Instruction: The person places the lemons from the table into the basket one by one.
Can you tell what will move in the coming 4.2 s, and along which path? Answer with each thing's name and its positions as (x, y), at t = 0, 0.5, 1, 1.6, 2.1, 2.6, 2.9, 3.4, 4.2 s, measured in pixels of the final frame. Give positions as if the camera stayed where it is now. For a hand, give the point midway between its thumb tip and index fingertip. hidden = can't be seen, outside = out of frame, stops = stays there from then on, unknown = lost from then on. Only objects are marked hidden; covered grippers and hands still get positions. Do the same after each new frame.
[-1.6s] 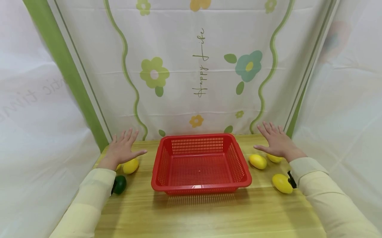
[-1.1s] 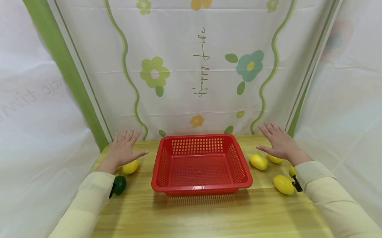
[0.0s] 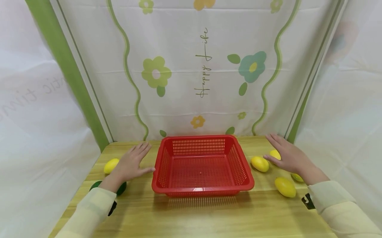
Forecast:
left hand: (151, 159) (157, 168) (159, 174) stops
right hand: (267, 148) (271, 154) (277, 162) (285, 173) (284, 180) (281, 184) stops

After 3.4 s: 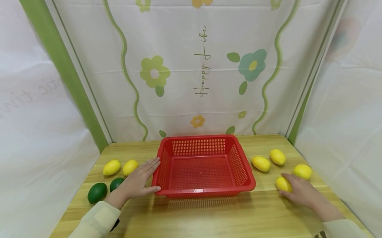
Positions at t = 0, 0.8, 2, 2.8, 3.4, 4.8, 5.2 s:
yellow lemon: (285, 185) (285, 186) (284, 170) (279, 160) (274, 157) (251, 150) (238, 149)
right hand: (282, 185) (282, 186) (283, 170) (280, 161) (272, 157) (249, 151) (237, 150)

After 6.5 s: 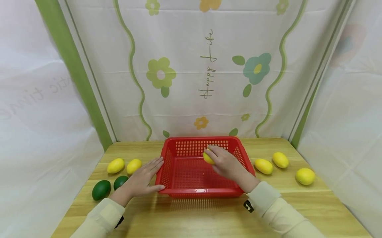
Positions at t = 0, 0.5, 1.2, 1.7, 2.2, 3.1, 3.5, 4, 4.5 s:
yellow lemon: (211, 157) (206, 162) (208, 166) (209, 167) (211, 169) (204, 175) stops
right hand: (207, 158) (204, 164) (205, 170) (205, 170) (204, 169) (213, 165) (218, 162) (228, 156) (245, 151)

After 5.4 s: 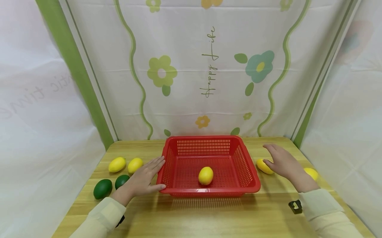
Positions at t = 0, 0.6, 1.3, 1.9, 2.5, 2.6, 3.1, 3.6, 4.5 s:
yellow lemon with orange tinge: (266, 166) (266, 166) (266, 166) (265, 164) (265, 164) (265, 164) (265, 163) (266, 154) (267, 146)
right hand: (266, 154) (263, 159) (260, 163) (262, 164) (262, 164) (262, 165) (262, 162) (265, 155) (266, 145)

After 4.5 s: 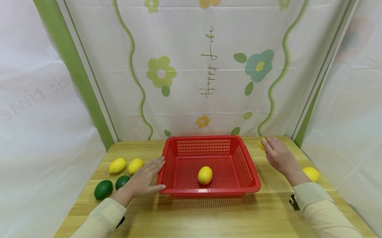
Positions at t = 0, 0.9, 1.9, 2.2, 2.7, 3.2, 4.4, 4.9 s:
yellow lemon with orange tinge: (267, 145) (256, 141) (239, 141) (235, 143) (227, 149) (224, 154) (222, 161) (217, 160)
right hand: (266, 145) (255, 141) (238, 141) (233, 143) (225, 149) (221, 157) (220, 164) (220, 162)

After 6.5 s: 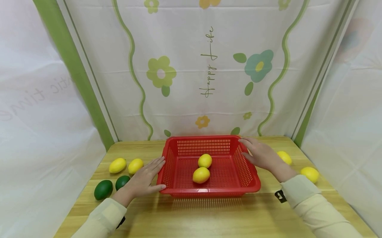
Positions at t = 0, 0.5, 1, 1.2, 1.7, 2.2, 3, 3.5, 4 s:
right hand: (242, 148) (260, 144) (270, 144) (273, 145) (278, 147) (280, 151) (280, 155) stops

